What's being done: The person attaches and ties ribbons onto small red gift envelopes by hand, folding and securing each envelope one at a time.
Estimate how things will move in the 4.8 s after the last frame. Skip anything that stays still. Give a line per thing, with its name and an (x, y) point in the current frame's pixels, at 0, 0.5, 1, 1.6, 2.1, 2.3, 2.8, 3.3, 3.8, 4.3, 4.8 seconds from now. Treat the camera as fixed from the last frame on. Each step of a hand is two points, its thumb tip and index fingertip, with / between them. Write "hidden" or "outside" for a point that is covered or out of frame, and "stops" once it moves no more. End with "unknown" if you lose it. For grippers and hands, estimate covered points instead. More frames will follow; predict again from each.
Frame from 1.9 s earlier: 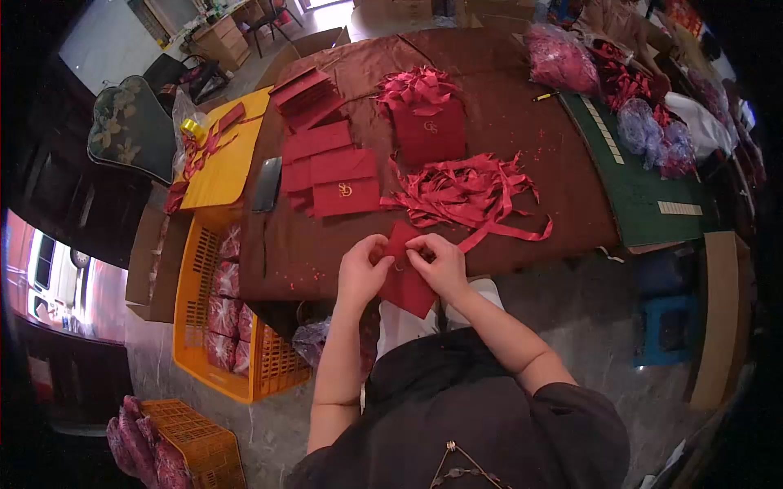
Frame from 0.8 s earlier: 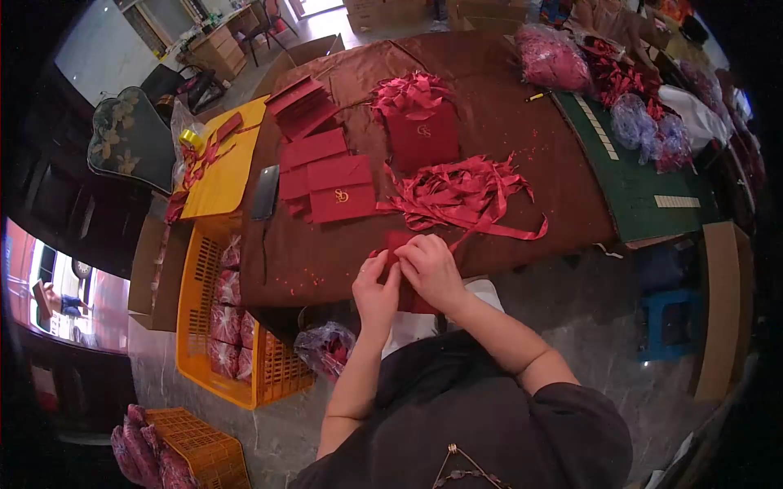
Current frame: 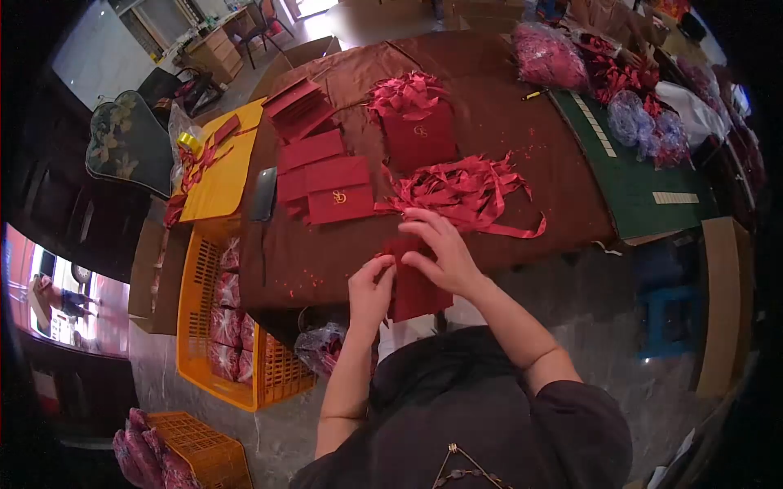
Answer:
red gift envelope with gold logo: (414, 281) (422, 259) (425, 254) (419, 250) (422, 254) (420, 239) (421, 234) (419, 235) (426, 232) (420, 227) (419, 228)
red satin ribbon: (388, 259) (389, 237) (415, 244) (412, 242) (407, 238) (400, 235) (395, 228) (395, 230) (398, 227) (390, 227) (389, 229)
left hand: (391, 266)/(392, 258) (325, 249)/(320, 241) (402, 273)/(384, 261) (400, 270)/(382, 265) (393, 275)/(384, 264) (395, 273)/(384, 264) (397, 268)/(390, 261) (401, 271)/(391, 263) stops
right hand: (405, 249)/(409, 231) (418, 223)/(424, 222) (473, 251)/(492, 262) (461, 246)/(474, 245) (459, 238)/(455, 226) (419, 262)/(408, 254) (408, 268)/(408, 258) (410, 271)/(408, 261) stops

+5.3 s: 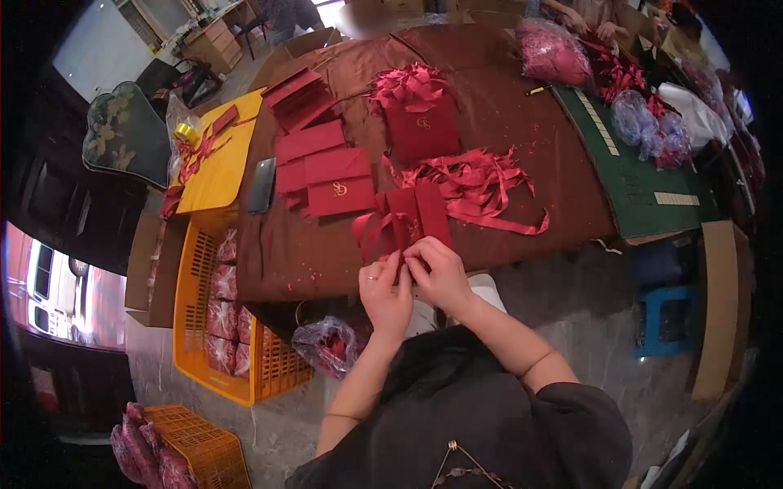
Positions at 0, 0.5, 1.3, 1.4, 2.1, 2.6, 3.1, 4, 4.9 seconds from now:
red gift envelope with gold logo: (416, 220) (427, 228) (471, 250) (468, 251) (423, 131) (420, 124) stops
red gift envelope with gold logo: (339, 182) (339, 182) (339, 182) (339, 182) (339, 182) (339, 182) (339, 177) (379, 244) (393, 259)
red satin ribbon: (388, 221) (391, 233) (418, 261) (413, 257) (412, 104) (411, 99) hidden hidden hidden
red satin ribbon: hidden hidden hidden hidden hidden hidden hidden (436, 281) (394, 230)
left hand: (403, 269)/(397, 253) (406, 276)/(401, 260) (360, 282)/(359, 272) (342, 273)/(342, 266) (378, 271)/(362, 249) (390, 268)/(380, 250) (344, 214)/(347, 196) (368, 243)/(340, 222) (367, 239)/(363, 234)
right hand: (410, 260)/(411, 255) (416, 255)/(422, 245) (465, 204)/(467, 209) (468, 203)/(469, 208) (450, 127)/(452, 121) (411, 140)/(412, 136) (371, 142)/(369, 134) (422, 229)/(422, 225) (401, 234)/(402, 226)

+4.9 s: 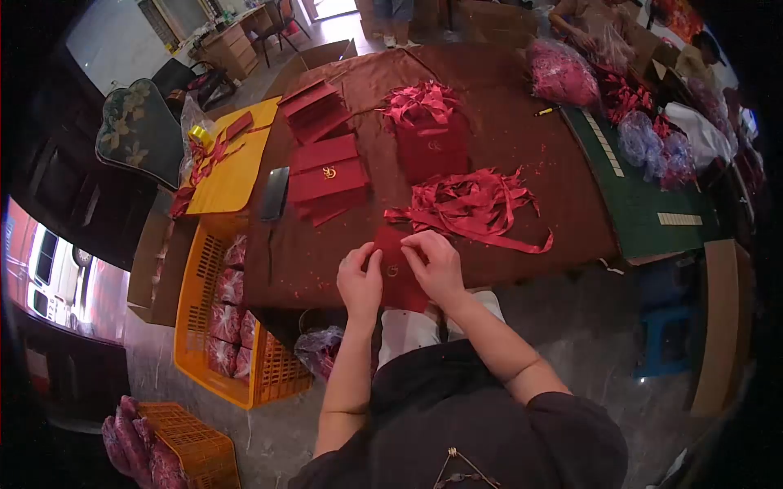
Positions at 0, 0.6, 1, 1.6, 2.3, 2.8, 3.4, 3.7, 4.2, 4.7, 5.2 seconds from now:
red gift envelope with gold logo: (400, 273) (401, 260) (402, 274) (415, 275) (422, 266) (420, 256) (420, 259) (420, 259) (416, 266) (425, 249) (423, 240)
red satin ribbon: (403, 244) (392, 252) (391, 255) (400, 265) (411, 254) (395, 235) (412, 252) (420, 255) (407, 242) (412, 231) (407, 236)
left hand: (376, 252)/(372, 246) (387, 259)/(382, 245) (389, 266)/(384, 251) (392, 270)/(392, 258) (388, 259)/(391, 250) (327, 247)/(321, 240) (404, 270)/(381, 259) (403, 270)/(379, 262) (389, 269)/(380, 261) (397, 270)/(393, 260) (391, 278)/(386, 268)
right hand: (409, 248)/(410, 240) (399, 259)/(401, 252) (398, 262)/(399, 256) (407, 267)/(415, 258) (422, 235)/(420, 229) (432, 222)/(438, 219) (459, 292)/(447, 288) (468, 283)/(463, 282) (421, 264)/(414, 254) (406, 263)/(405, 256) (399, 276)/(401, 271)

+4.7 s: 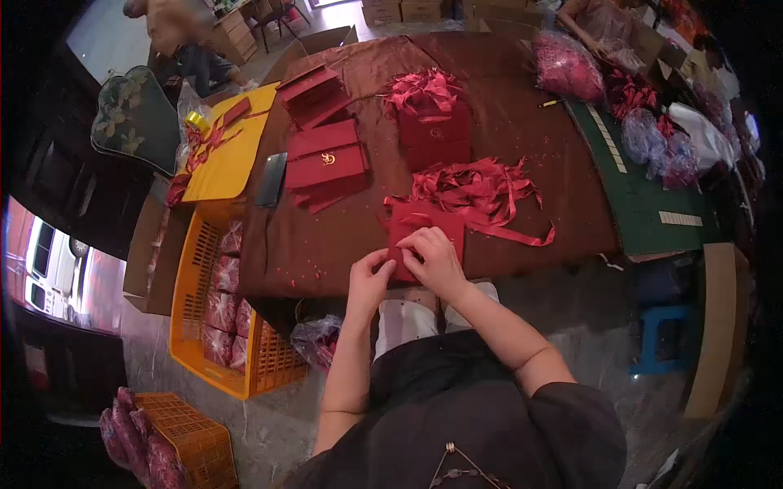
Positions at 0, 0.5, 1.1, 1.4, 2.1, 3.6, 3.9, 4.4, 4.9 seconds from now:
red gift envelope with gold logo: (426, 238) (418, 229) (421, 223) (431, 220) (419, 237) (437, 131) stops
red gift envelope with gold logo: (324, 154) (324, 154) (324, 154) (324, 154) (324, 154) (426, 255) (423, 265) (427, 245) (424, 241)
red satin ribbon: (414, 220) (408, 225) (411, 222) (419, 225) (406, 221) (434, 107) (434, 107) hidden hidden
red satin ribbon: (516, 236) (516, 236) (516, 236) (516, 236) (516, 236) (501, 235) (440, 239) (411, 250) (408, 252)
left hand: (397, 260)/(393, 249) (391, 268)/(386, 258) (428, 230)/(429, 226) (401, 262)/(400, 259) (379, 265)/(382, 265) (410, 249)/(403, 239) (406, 250)/(401, 239) (409, 256)/(403, 242) (409, 262)/(405, 246)
right hand: (406, 253)/(405, 245) (399, 266)/(401, 260) (417, 265)/(420, 254) (419, 270)/(422, 260) (448, 267)/(448, 256) (541, 222)/(542, 217) (444, 244)/(445, 234) (417, 254)/(419, 249) (418, 257)/(421, 253)

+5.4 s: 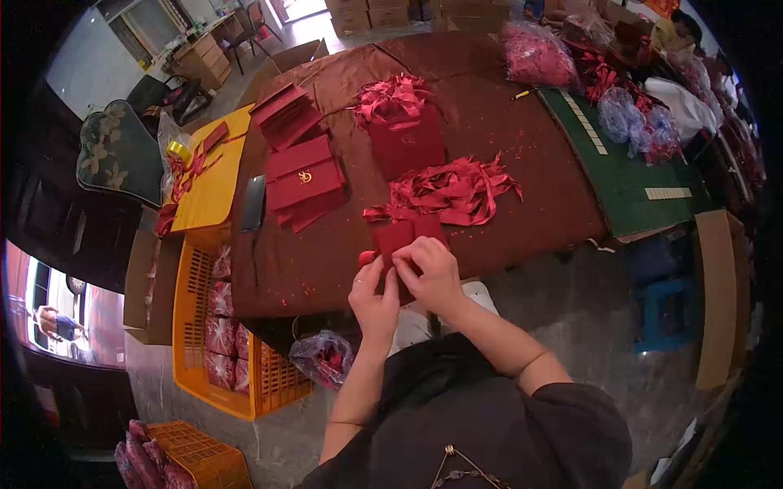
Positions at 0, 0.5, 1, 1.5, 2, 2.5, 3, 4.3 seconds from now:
red gift envelope with gold logo: (410, 243) (412, 247) (408, 245) (408, 245) (411, 244) (401, 259) (407, 265) (415, 257)
red satin ribbon: (391, 258) (391, 259) (392, 256) (392, 256) (396, 256) (450, 249) (450, 249) (412, 253)
left hand: (393, 270)/(385, 253) (396, 271)/(385, 254) (387, 271)/(386, 256) (389, 269)/(385, 254) (398, 277)/(393, 258) (384, 278)/(374, 260) (386, 280)/(383, 266) (396, 271)/(369, 261)
right hand: (399, 261)/(402, 257) (399, 262)/(403, 258) (397, 264)/(401, 262) (399, 260)/(404, 257) (405, 261)/(408, 259) (399, 267)/(393, 257) (405, 273)/(403, 270) (472, 291)/(451, 292)

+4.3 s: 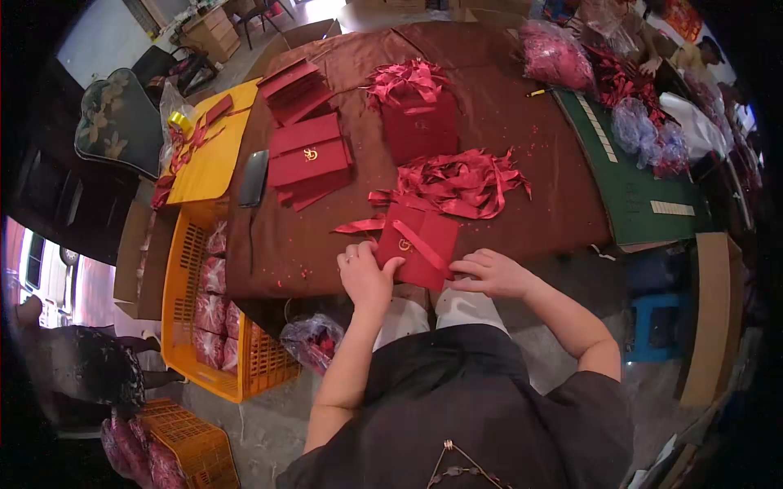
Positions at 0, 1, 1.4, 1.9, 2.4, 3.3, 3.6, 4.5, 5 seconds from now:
red gift envelope with gold logo: (417, 246) (419, 242) (421, 239) (423, 234) (429, 233) (446, 303) (472, 272) (516, 60) (474, 81)
red satin ribbon: (416, 242) (404, 229) (405, 228) (407, 230) (411, 224) (435, 280) (433, 280) (524, 36) (464, 59)
left hand: (398, 260)/(371, 246) (381, 257)/(376, 250) (385, 261)/(381, 250) (388, 263)/(385, 253) (388, 263)/(391, 252) (406, 313)/(416, 308) (354, 303)/(357, 299) (370, 278)/(372, 270) (376, 268)/(376, 261)
right hand: (475, 286)/(454, 285) (404, 260)/(402, 252) (402, 256)/(403, 248) (398, 262)/(401, 257) (409, 258)/(410, 253) (420, 248)/(414, 253) (456, 228)/(451, 240) (539, 76)/(537, 67) (493, 84)/(501, 78)

